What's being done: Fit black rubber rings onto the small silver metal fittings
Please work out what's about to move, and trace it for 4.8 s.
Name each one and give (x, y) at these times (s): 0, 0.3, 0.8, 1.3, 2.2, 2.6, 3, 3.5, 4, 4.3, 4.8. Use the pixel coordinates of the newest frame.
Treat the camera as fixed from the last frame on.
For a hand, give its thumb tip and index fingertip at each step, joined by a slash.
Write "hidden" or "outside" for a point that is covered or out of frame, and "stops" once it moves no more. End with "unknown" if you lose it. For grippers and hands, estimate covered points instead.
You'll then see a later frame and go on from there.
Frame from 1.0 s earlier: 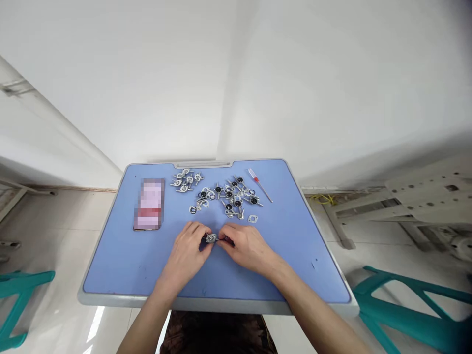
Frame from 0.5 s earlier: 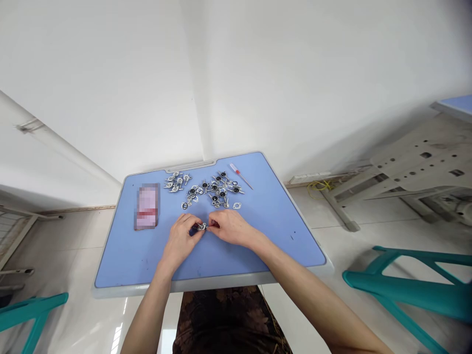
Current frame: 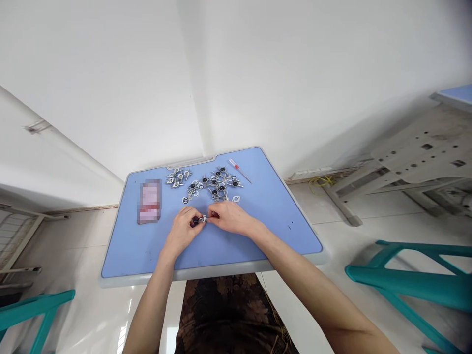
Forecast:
small red and clear screwdriver: (211, 216) (214, 201) (212, 196) (208, 203) (200, 205) stops
right hand: (211, 218)/(211, 219) (215, 201)/(206, 199) (212, 194)/(208, 197) (209, 199)/(204, 187) (204, 204)/(193, 195) (198, 204)/(191, 196) (204, 202)/(198, 195) stops

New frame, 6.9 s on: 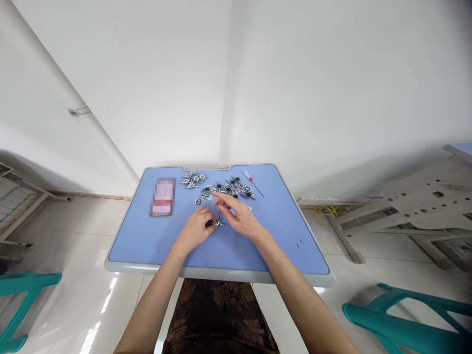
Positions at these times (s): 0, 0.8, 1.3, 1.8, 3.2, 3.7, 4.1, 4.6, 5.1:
right hand: (220, 207)/(211, 195) (218, 207)/(213, 198) (217, 205)/(218, 199) (218, 201)/(224, 199) (218, 204)/(216, 193) (218, 202)/(217, 196) (216, 202)/(219, 201) (221, 204)/(213, 192) (219, 203)/(219, 199)

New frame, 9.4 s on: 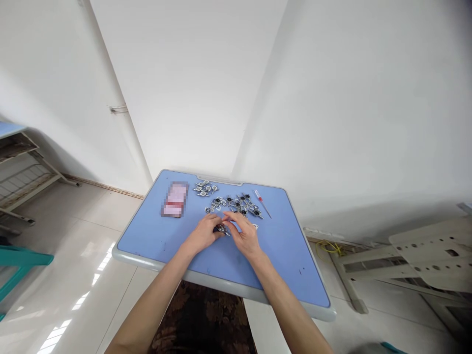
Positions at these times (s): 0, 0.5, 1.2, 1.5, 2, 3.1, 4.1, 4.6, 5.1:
right hand: (227, 222)/(221, 213) (227, 222)/(219, 210) (226, 220)/(219, 215) (226, 220)/(223, 218) (226, 220)/(220, 208) (223, 222)/(220, 216) (226, 221)/(223, 218) (237, 217)/(235, 214) (233, 218)/(229, 212)

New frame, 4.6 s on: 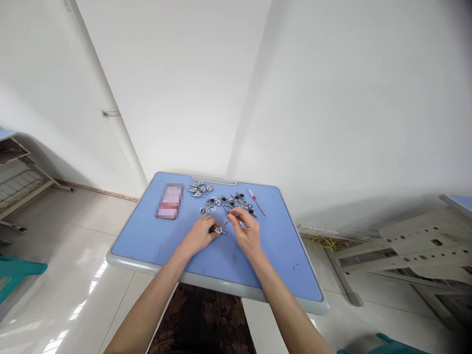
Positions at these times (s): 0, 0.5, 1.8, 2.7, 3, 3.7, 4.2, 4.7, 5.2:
right hand: (231, 216)/(229, 213) (227, 217)/(223, 211) (228, 219)/(225, 215) (224, 221)/(220, 217) (221, 222)/(215, 219) (220, 220)/(218, 218) (230, 217)/(228, 215) (230, 218)/(226, 216) (227, 217)/(224, 215)

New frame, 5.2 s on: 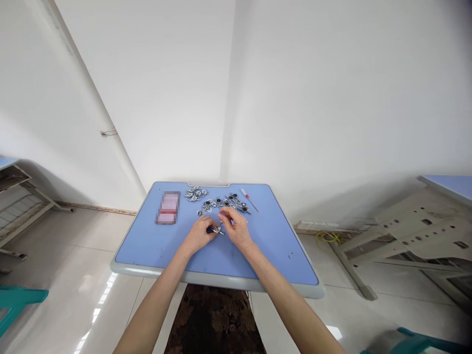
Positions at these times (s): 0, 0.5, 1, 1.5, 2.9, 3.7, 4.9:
silver metal fitting with black ring: (215, 229) (214, 229) (214, 228) (215, 228) (194, 203) hidden hidden
small red and clear screwdriver: (223, 219) (225, 220) (226, 218) (226, 219) (230, 218) (229, 220) (236, 210)
left hand: (215, 233)/(218, 230) (216, 233)/(217, 230) (215, 232)/(217, 229) (216, 231)/(218, 228) (194, 206)/(197, 204) (197, 213)/(204, 208) (201, 209)/(207, 206)
right hand: (221, 215)/(218, 214) (223, 214)/(223, 213) (225, 210)/(225, 210) (225, 211)/(226, 211) (230, 209)/(231, 210) (228, 210)/(228, 210) (233, 205)/(231, 206)

